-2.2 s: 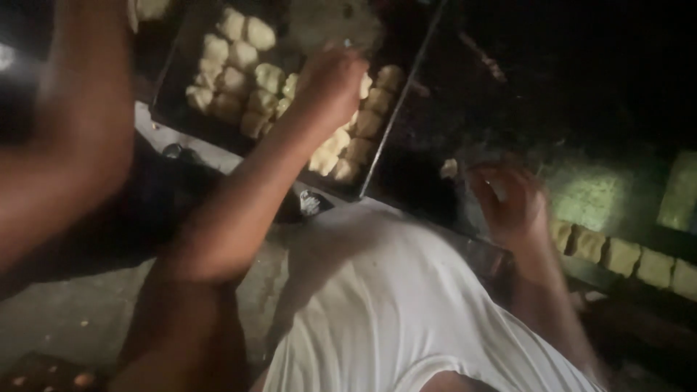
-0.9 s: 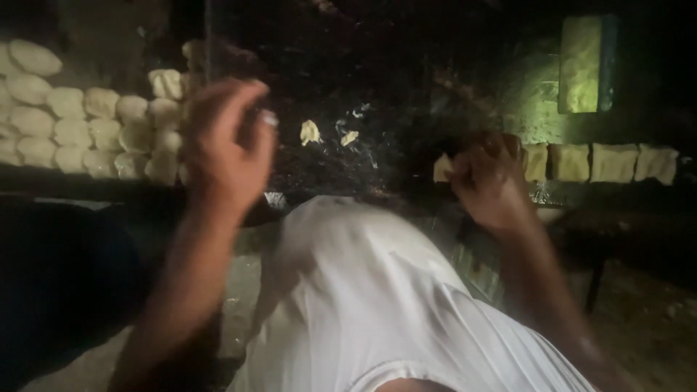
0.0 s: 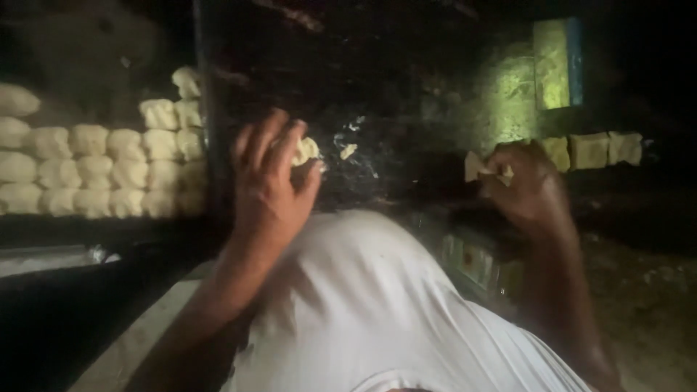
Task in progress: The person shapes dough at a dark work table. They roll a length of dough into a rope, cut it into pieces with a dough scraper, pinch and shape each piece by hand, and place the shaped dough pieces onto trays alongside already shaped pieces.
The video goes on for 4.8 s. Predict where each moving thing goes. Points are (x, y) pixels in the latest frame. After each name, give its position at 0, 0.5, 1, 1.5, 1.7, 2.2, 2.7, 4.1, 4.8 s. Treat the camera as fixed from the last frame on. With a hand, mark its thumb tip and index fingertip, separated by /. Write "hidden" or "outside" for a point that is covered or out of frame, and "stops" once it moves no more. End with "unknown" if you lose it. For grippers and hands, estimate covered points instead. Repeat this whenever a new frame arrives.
square dough piece: (479, 167) (258, 132) (267, 119) (288, 140) (300, 164) (311, 160) (314, 166) (274, 164) (275, 156)
flat tapered dough piece: (505, 171) (278, 151) (259, 165) (195, 199) (153, 221) stops
small dough scrap: (306, 149) (315, 149) (325, 148) (336, 148) (314, 130) hidden hidden hidden hidden
left hand: (314, 155)/(294, 120) (273, 147)/(276, 142) (272, 129)/(263, 112) (299, 150)/(303, 137) (332, 171)/(327, 156) (305, 145)/(323, 136) (327, 179)/(313, 170) (292, 167)/(295, 147) (276, 143)/(266, 129)
right hand: (489, 181)/(493, 168) (332, 153)/(327, 126) (316, 158)/(316, 149) (355, 141)/(355, 139) (335, 128)/(347, 105) (327, 178)/(333, 151) (335, 151)/(326, 133) (330, 174)/(320, 170) (355, 199)/(345, 185)

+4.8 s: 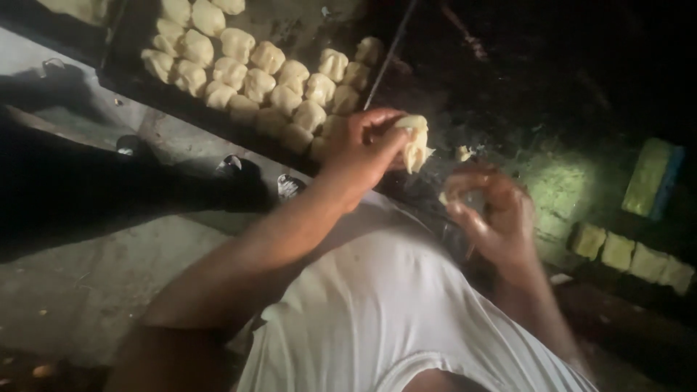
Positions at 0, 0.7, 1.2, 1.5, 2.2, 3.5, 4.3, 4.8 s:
square dough piece: (413, 142) (439, 138) (421, 130) (432, 130) (312, 23) stops
square dough piece: (589, 242) (589, 242) (589, 242) (589, 242) (589, 242) hidden (468, 169) (481, 180)
left hand: (408, 132)/(397, 117) (425, 147)/(426, 122) (392, 138)/(392, 96) (336, 130)/(339, 98) (334, 112)/(331, 83) (379, 130)/(386, 111) (442, 168)/(454, 166) (449, 179)/(452, 172)
right hand: (452, 208)/(448, 193) (440, 175)/(446, 174) (434, 120)/(439, 115) (440, 126)/(454, 105) (414, 65)/(406, 48) (564, 201)/(562, 183) (452, 190)/(468, 163) (457, 170)/(460, 166)

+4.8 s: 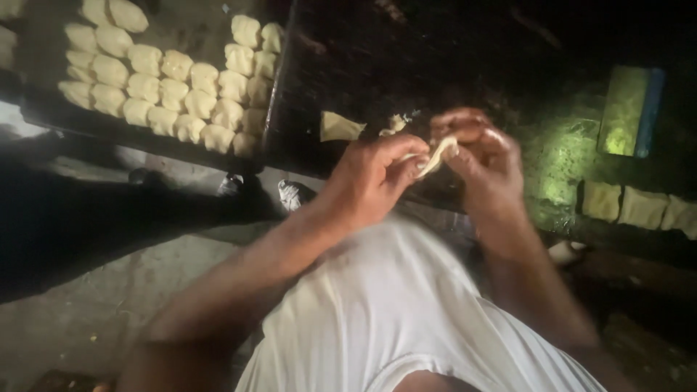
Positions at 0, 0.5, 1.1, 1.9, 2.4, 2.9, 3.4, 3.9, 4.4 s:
square dough piece: (436, 156) (421, 147) (390, 150) (388, 132) (409, 133) (387, 127) (404, 127) (401, 149) (436, 127)
left hand: (424, 161)/(426, 153) (423, 171)/(423, 152) (398, 153)/(401, 134) (395, 148)/(397, 122) (421, 152)/(421, 129) (394, 129)/(393, 111) (405, 140)/(413, 125) (402, 157)/(402, 123) (372, 139)/(368, 108)
right hand: (433, 150)/(435, 146) (434, 147)/(438, 143) (422, 176)/(420, 182) (439, 151)/(442, 141) (416, 164)/(426, 155) (474, 192)/(473, 158) (421, 160)/(425, 156) (420, 142)/(418, 132) (457, 119)/(456, 106)

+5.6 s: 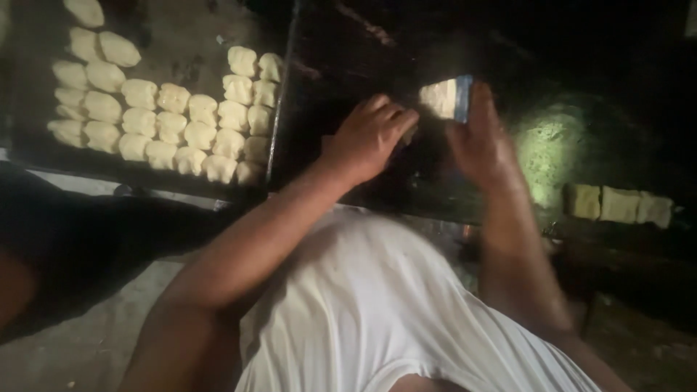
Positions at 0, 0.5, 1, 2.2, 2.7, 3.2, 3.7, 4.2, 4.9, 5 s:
square dough piece: (409, 133) (403, 131) (389, 144) (213, 76) stops
square dough piece: (585, 201) (585, 201) (585, 201) (585, 201) (598, 192) (606, 186) (435, 167) (355, 183) (371, 176) (347, 151)
dough scraper with blue handle: (448, 99) (420, 99) (481, 72) (515, 128) (556, 131) (508, 130) stops
left hand: (390, 133)/(413, 113) (385, 128)/(395, 120) (390, 148)/(385, 143) (198, 60)/(202, 30) (342, 126)/(349, 105) (374, 143)/(382, 127) (424, 173)/(417, 154) (386, 154)/(389, 143) (377, 159)/(366, 160) (363, 153)/(352, 152)
right hand: (455, 119)/(475, 90) (431, 117)/(456, 73) (517, 71)/(554, 37) (535, 128)/(546, 120) (558, 128)/(578, 102) (599, 196)/(610, 189) (438, 169)/(429, 149) (383, 182)/(388, 172) (462, 195)/(452, 188) (508, 236)/(477, 217)

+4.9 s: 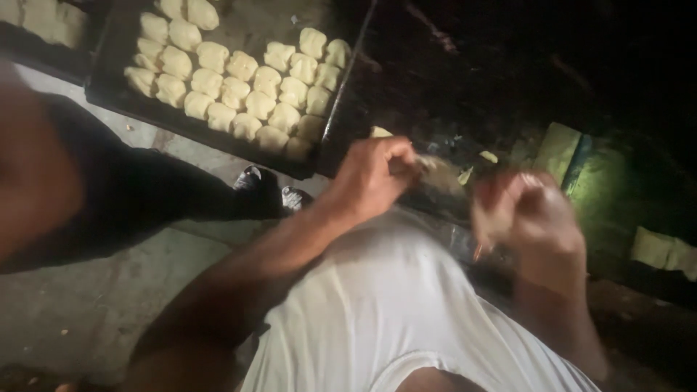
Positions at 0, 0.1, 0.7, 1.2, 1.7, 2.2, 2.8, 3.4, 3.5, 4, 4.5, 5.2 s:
square dough piece: (436, 172) (411, 147) (435, 172) (420, 155) (386, 126) (408, 141) (412, 124) (390, 73) (358, 41) (332, 50) stops
left hand: (418, 165)/(407, 164) (405, 157)/(394, 154) (427, 186)/(422, 140) (426, 163)/(429, 151) (391, 129)/(391, 110) (401, 148)/(404, 129) (377, 138)/(364, 88) (311, 147)/(309, 126) (313, 150)/(311, 127) (313, 165)/(311, 142) (320, 167)/(317, 144) (373, 161)/(386, 150)
right hand: (504, 212)/(495, 204) (553, 257)/(524, 234) (441, 158)/(441, 148) (428, 182)/(430, 170) (425, 220)/(423, 184) (422, 179)/(421, 177) (425, 118)/(430, 111) (402, 87)/(400, 63) (364, 53)/(368, 25) (339, 48)/outside (351, 95)/(361, 46) (611, 222)/(618, 198)

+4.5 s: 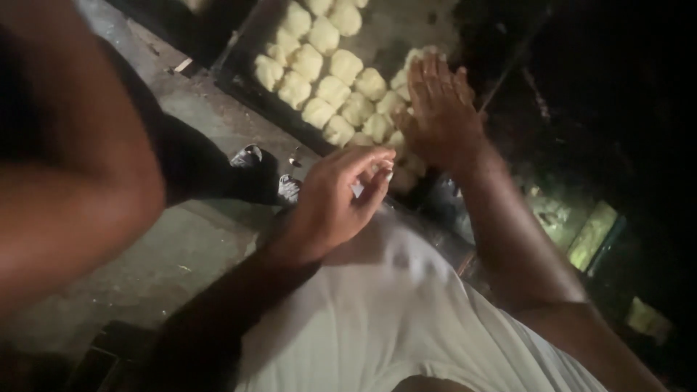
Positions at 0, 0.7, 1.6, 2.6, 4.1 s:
square dough piece: (643, 316) (643, 316) (534, 211) (505, 217) (487, 170)
left hand: (387, 174)/(391, 151) (430, 176)/(446, 168) (467, 203)/(475, 204) (440, 192)/(427, 191) (459, 167)/(458, 150)
right hand: (406, 103)/(426, 57) (593, 263)/(601, 243) (480, 228)/(506, 210) (486, 221)/(486, 213) (459, 207)/(458, 209)

